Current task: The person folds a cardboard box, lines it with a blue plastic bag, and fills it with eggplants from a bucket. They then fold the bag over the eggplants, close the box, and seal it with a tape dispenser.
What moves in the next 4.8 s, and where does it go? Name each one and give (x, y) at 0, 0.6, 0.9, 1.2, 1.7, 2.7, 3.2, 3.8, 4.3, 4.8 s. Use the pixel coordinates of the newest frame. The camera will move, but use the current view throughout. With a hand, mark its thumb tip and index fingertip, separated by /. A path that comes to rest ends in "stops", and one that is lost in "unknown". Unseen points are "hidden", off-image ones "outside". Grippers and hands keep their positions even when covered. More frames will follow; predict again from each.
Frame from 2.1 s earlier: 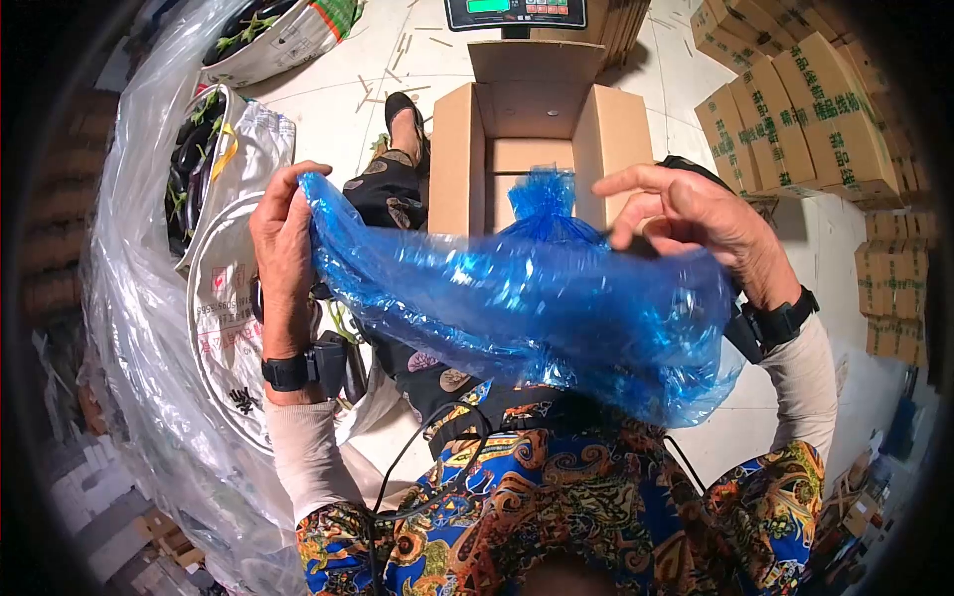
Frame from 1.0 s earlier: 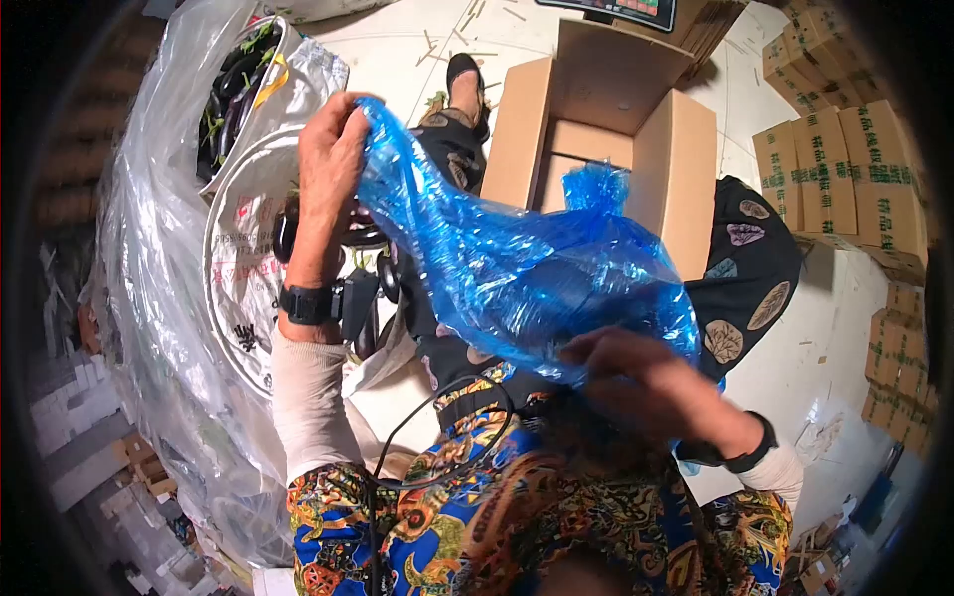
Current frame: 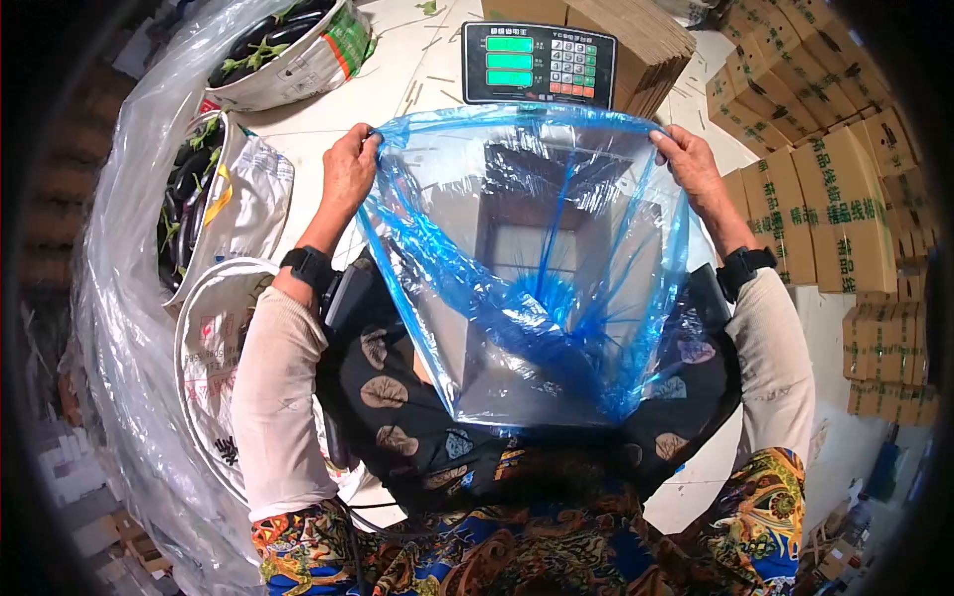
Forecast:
blue plastic bag: (529, 268) (550, 288) (561, 327) (566, 315) (577, 305) (548, 334) (553, 316) (545, 284) (535, 281) (514, 276)
left hand: (376, 139)/(375, 140) (391, 217)/(384, 207) (429, 400)/(444, 347) (504, 416)/(503, 400) (508, 395)/(507, 388) (437, 424)/(440, 418) (419, 386)/(416, 367) (427, 294)/(423, 286) (401, 269)/(408, 253) (405, 246)/(394, 242)
right hand: (652, 135)/(653, 149) (694, 195)/(699, 200) (695, 355)/(697, 353) (627, 425)/(628, 424) (617, 410)/(607, 410) (604, 466)/(594, 455) (672, 420)/(680, 414) (654, 327)/(662, 308) (586, 320)/(580, 290) (485, 313)/(514, 296)

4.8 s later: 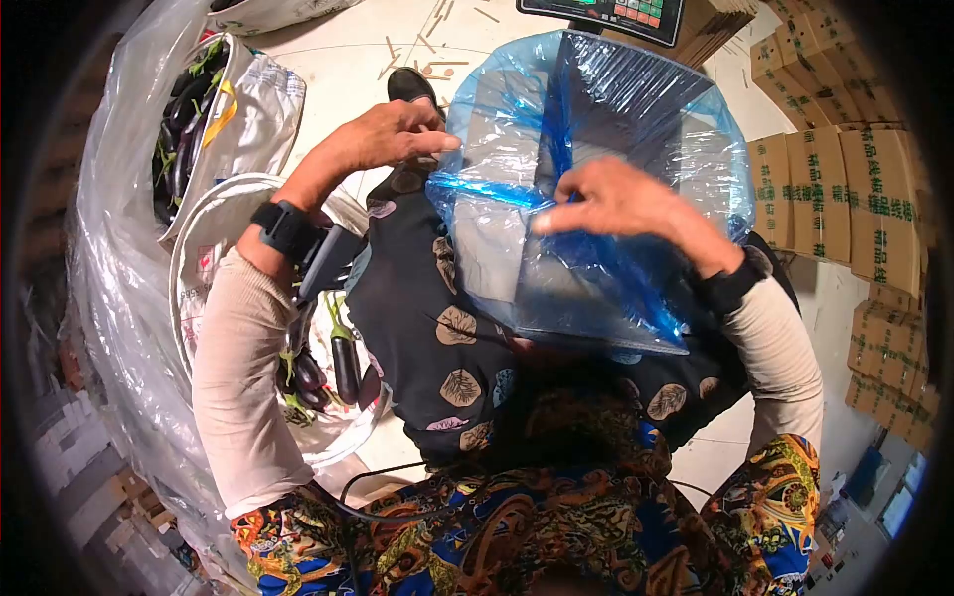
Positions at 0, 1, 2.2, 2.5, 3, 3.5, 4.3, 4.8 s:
blue plastic bag: (589, 191) (598, 190) (601, 163) (609, 159) (603, 186) (608, 176) (612, 186) (616, 188)
round white sack bucket: (283, 320) (283, 320) (272, 364) (293, 367) (300, 309) stops
left hand: (455, 148)/(436, 145) (517, 108)/(503, 99) (404, 425)/(401, 412) (417, 462)/(414, 439) (364, 390)/(365, 377) (362, 326)/(363, 310) (578, 176)/(576, 175) (630, 145)/(625, 135)
right hand: (549, 231)/(577, 217) (593, 308)/(589, 304) (589, 209)/(589, 214) (590, 231)/(585, 220) (569, 242)/(569, 224) (564, 210)/(563, 198) (576, 280)/(559, 274) (573, 280)/(568, 280)

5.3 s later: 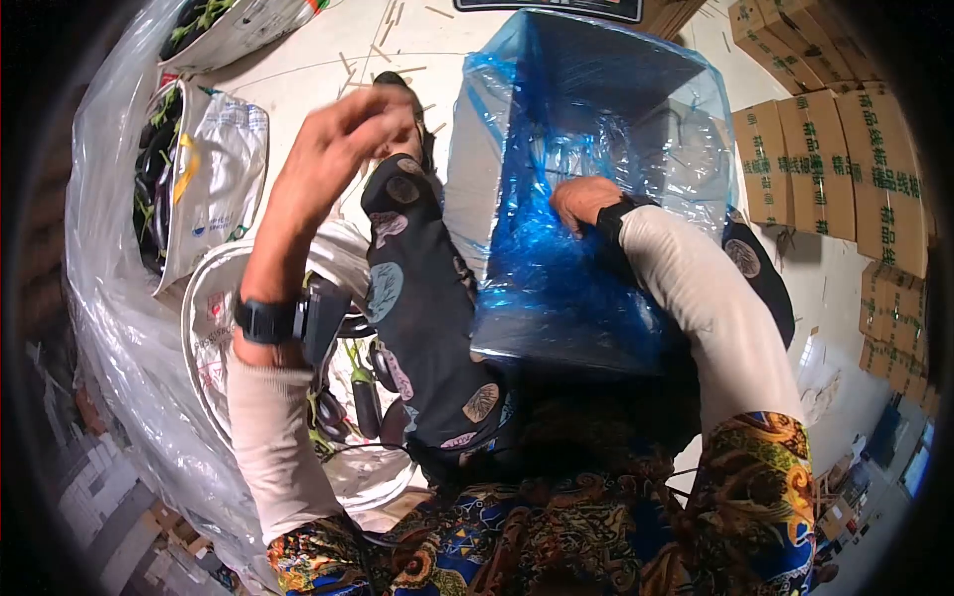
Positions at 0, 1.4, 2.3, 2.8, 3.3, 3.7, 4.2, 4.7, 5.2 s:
blue plastic bag: (584, 194) (545, 202) stops
slender dark eggplant: (365, 405) (365, 393) (401, 288) (575, 177) hidden hidden hidden hidden (525, 194)
large glossy black eggplant: (284, 301) (284, 301) (284, 301) (284, 301) (284, 301) (281, 297) (256, 341) (502, 239) (579, 182)
left hand: (401, 120)/(407, 109) (372, 409)/(353, 400) (401, 381)/(287, 374) (300, 371)/(298, 362) (326, 364)/(321, 358) (302, 293)/(283, 313) (247, 397)/(268, 338) (516, 368)/(471, 214) (336, 312)/(352, 258)
right hand: (571, 219)/(568, 215) (509, 310)/(525, 284) (419, 209)/(385, 240) (540, 156)/(554, 176) (526, 176)/(540, 164) (555, 189)/(569, 169) (496, 206)/(511, 199) (528, 172)/(486, 177) (558, 156)/(586, 159)

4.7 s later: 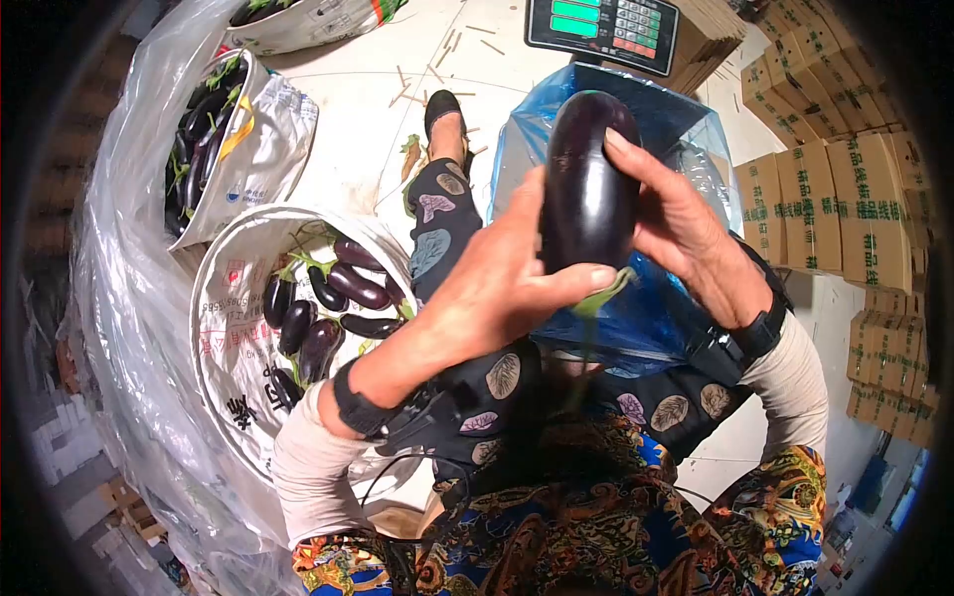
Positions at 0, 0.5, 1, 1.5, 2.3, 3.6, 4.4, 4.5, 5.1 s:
slender dark eggplant: hidden (567, 202) hidden hidden (581, 220) (631, 156) (688, 131) (623, 154) (354, 305)
large glossy black eggplant: (590, 186) (614, 198) (598, 204) (602, 209) (607, 216) stops
plump purple long-stemmed eggplant: (358, 253) (358, 253) (358, 253) (358, 253) (364, 285) (206, 309) (215, 360) (206, 361) (158, 413)
green eggplant leaf: (335, 226) (335, 226) (335, 226) (335, 226) hidden (284, 240) (345, 323) (346, 322) (298, 378)
left hand: (602, 274)/(561, 175) (439, 225)/(449, 195) (341, 332)/(346, 323) (357, 345)/(357, 340) (355, 261)/(358, 243) (215, 331)/(210, 302) (193, 388)/(203, 342) (184, 394)/(196, 342) (143, 458)/(152, 382)
right hand: (619, 138)/(577, 148) (602, 171)/(618, 182) (576, 183)/(601, 186) (609, 192)/(625, 191) (564, 197)/(572, 180) (648, 133)/(671, 103) (729, 87)/(726, 68) (678, 82)/(666, 62) (267, 334)/(286, 277)

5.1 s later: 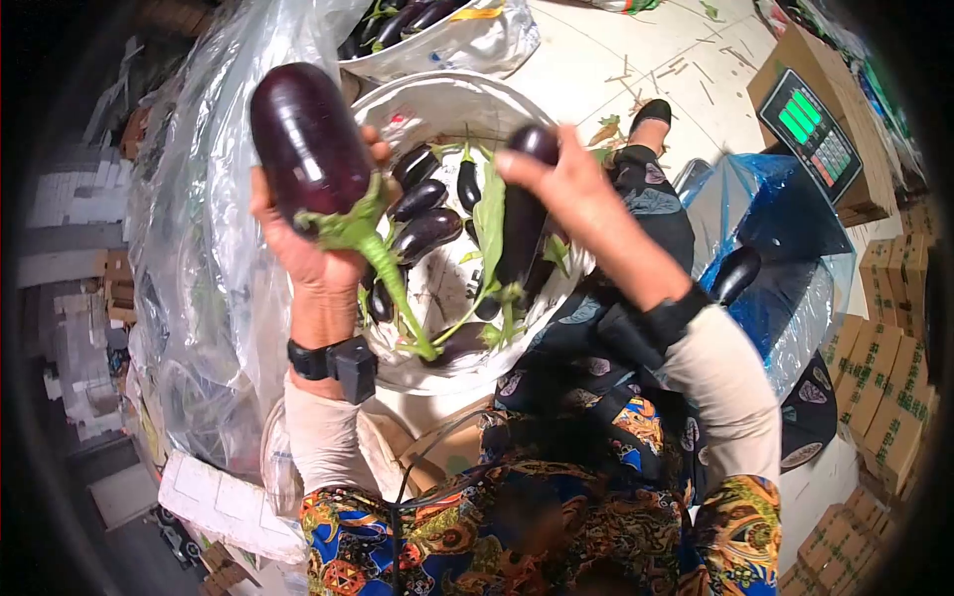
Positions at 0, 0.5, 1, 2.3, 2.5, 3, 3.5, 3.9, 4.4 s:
slender dark eggplant: (522, 209) hidden hidden hidden hidden hidden (414, 205) stops
plump purple long-stemmed eggplant: (310, 145) (438, 129) (678, 44) (732, 249) stops
green eggplant leaf: (490, 221) (558, 273) (755, 361) hidden hidden hidden hidden hidden hidden
left hand: (247, 174)/(335, 111) (396, 125)/(446, 107) (708, 29)/(698, 34) (720, 278)/(737, 244) (725, 293)/(744, 256) (811, 223)/(801, 204) (399, 252)/(399, 255) (474, 289)/(467, 281) (551, 259)/(551, 217)
right hand: (509, 160)/(538, 135) (531, 354)/(534, 329) (765, 406)/(759, 414) (799, 343)/(799, 324) (797, 342)/(798, 321) (811, 346)/(814, 325) (735, 362)/(730, 323) (724, 351)/(710, 315) (722, 351)/(711, 319)

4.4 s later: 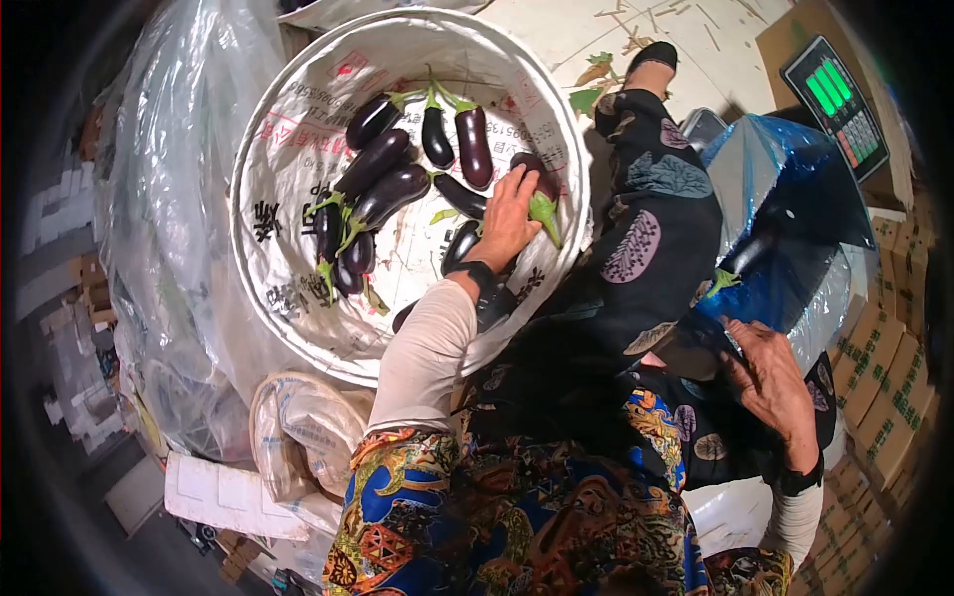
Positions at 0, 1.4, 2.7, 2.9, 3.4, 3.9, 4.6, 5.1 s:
large glossy black eggplant: (750, 250) (750, 250) (750, 250) (750, 250) (750, 250) (752, 249) (756, 250) (762, 235)
plump reddish-purple eggplant: (532, 179) (838, 293) (734, 317) (727, 314) (705, 291) (720, 294) (720, 294) (727, 302)
left hand: (534, 220)/(533, 172) (832, 171)/(815, 171) (749, 254)/(745, 244) (733, 249)/(729, 240) (812, 256)/(817, 244) (665, 150)/(655, 147) (602, 190)/(602, 185) (473, 262)/(477, 262)
right hand: (737, 359)/(728, 321) (831, 326)/(817, 247) (723, 324)/(727, 286) (712, 322)/(712, 294) (695, 313)/(701, 284) (770, 238)/(775, 229) (745, 247)/(753, 243) (718, 290)/(733, 251)

